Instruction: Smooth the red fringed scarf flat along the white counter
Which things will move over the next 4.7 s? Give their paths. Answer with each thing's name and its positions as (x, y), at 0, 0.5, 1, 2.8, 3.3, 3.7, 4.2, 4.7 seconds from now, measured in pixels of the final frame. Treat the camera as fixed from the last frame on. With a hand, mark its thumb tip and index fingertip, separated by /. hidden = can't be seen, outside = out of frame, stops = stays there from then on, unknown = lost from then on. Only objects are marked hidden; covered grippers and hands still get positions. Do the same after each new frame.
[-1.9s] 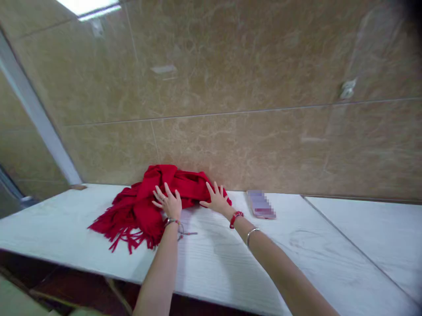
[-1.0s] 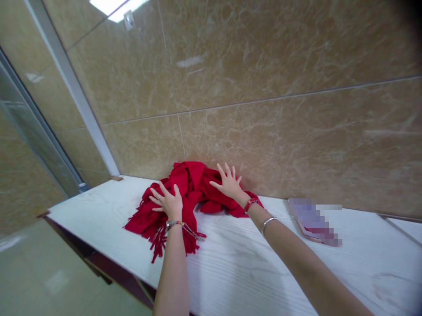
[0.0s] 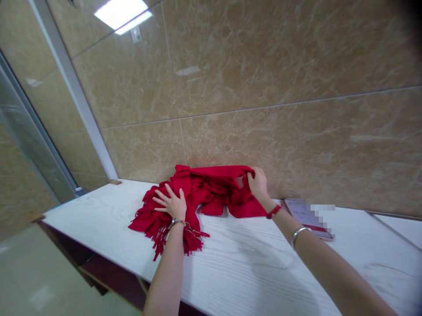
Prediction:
red fringed scarf: (221, 186) (213, 189) (211, 192) (330, 232) (318, 231) (318, 232) (321, 238) (331, 250)
heap of red fringed scarves: (165, 212) (175, 205) (173, 209) (190, 206) stops
left hand: (180, 190)/(165, 185) (183, 189)/(174, 189) (158, 190)/(153, 191) (273, 210)/(274, 195) (268, 215)/(266, 198) (267, 214)/(265, 199) (267, 217)/(268, 202) (263, 216)/(271, 206)
right hand: (250, 174)/(247, 169) (221, 197)/(232, 187) (230, 182)/(239, 173) (377, 211)/(372, 202) (377, 236)/(353, 224) (336, 225)/(330, 211) (343, 232)/(332, 221) (341, 228)/(326, 225)

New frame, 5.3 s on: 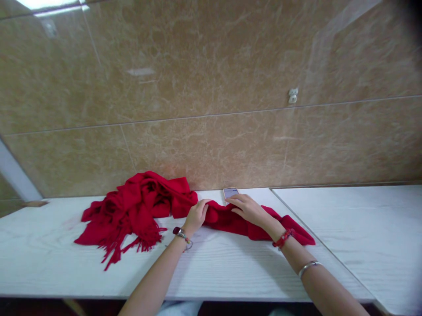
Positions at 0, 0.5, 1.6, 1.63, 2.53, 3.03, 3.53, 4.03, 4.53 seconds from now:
red fringed scarf: (237, 222) (252, 223) (255, 215) (257, 216) (248, 211) (249, 211) (240, 217) (253, 216) (253, 208)
left hand: (207, 205)/(212, 201) (196, 203)/(196, 190) (208, 206)/(210, 199) (207, 205)/(209, 199) (209, 205)/(211, 199) (213, 207)/(216, 200) (223, 214)/(222, 200) (211, 203)/(212, 195) (214, 209)/(208, 195)
right hand: (234, 209)/(225, 202) (256, 188)/(255, 192) (265, 187)/(262, 186) (270, 185)/(267, 184) (231, 215)/(226, 213) (230, 217)/(223, 211) (233, 201)/(233, 207) (280, 182)/(283, 177) (235, 213)/(231, 214)

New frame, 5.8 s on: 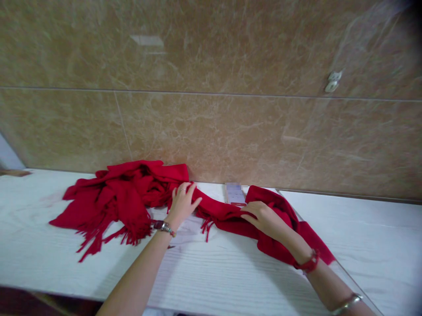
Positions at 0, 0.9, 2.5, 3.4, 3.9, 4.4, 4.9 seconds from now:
red fringed scarf: (254, 225) (258, 226) (270, 221) (256, 213) (250, 233) (245, 224) (243, 218)
left hand: (198, 198)/(196, 185) (209, 207)/(216, 202) (226, 217)/(232, 203) (183, 187)/(186, 182) (197, 205)/(197, 206) (190, 192)/(191, 188) (192, 194)/(192, 183)
right hand: (243, 215)/(238, 213) (246, 207)/(242, 213) (234, 208)/(232, 211) (292, 184)/(291, 188) (270, 203)/(268, 204) (279, 193)/(274, 192) (282, 200)/(275, 197)

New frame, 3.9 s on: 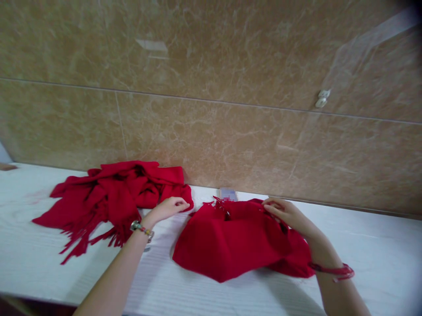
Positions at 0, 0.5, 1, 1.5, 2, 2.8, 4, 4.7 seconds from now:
red fringed scarf: (241, 239) (236, 229) (235, 224) (219, 223) (221, 219) (235, 214) (199, 226) (222, 241)
left hand: (190, 208)/(190, 210) (184, 195)/(185, 191) (186, 197)/(186, 186) (184, 197)/(178, 182) (191, 205)/(182, 188) (181, 195)/(187, 192) (158, 186)/(163, 185) (214, 203)/(214, 204)
right hand: (262, 209)/(260, 210) (271, 200)/(266, 199) (274, 207)/(267, 204) (193, 196)/(181, 191) (199, 189)/(193, 193) (245, 154)/(255, 154) (234, 193)/(233, 196) (252, 215)/(249, 212)

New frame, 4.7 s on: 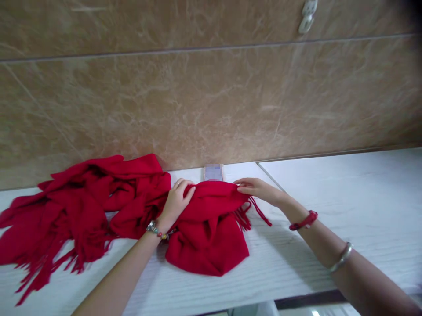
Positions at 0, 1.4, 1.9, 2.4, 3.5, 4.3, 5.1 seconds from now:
red fringed scarf: (208, 226) (217, 206) (223, 208) (227, 222) (206, 224) (222, 216) (220, 242)
heap of red fringed scarves: (79, 206) (71, 213) (47, 223) stops
left hand: (193, 188)/(194, 189) (73, 206)/(85, 199) (142, 212)/(167, 197) (204, 210)/(208, 193) (179, 189)/(179, 191) (160, 182)/(162, 186) (205, 226)/(202, 204)
right hand: (236, 191)/(234, 188) (279, 163)/(278, 163) (235, 198)/(229, 198) (235, 196)/(229, 190) (263, 167)/(265, 166) (320, 145)/(332, 139) (229, 208)/(228, 192)

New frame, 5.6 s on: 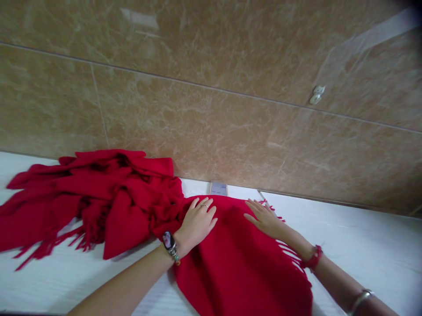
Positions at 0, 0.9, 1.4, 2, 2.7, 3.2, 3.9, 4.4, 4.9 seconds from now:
red fringed scarf: (231, 255) (225, 250) (223, 239) (211, 231) (212, 233) (216, 237) (212, 236) (213, 233) (212, 240)
left hand: (215, 220)/(216, 211) (212, 230)/(215, 215) (212, 233)/(216, 217) (221, 244)/(229, 228) (222, 268)/(233, 240) (226, 256)/(234, 236) (225, 252)/(228, 227) unknown
right hand: (243, 217)/(241, 204) (240, 213)/(241, 204) (242, 209)/(241, 200) (267, 253)/(264, 238) (281, 254)/(269, 237) (309, 255)/(293, 249) (263, 223)/(255, 220) (279, 218)/(273, 215) unknown

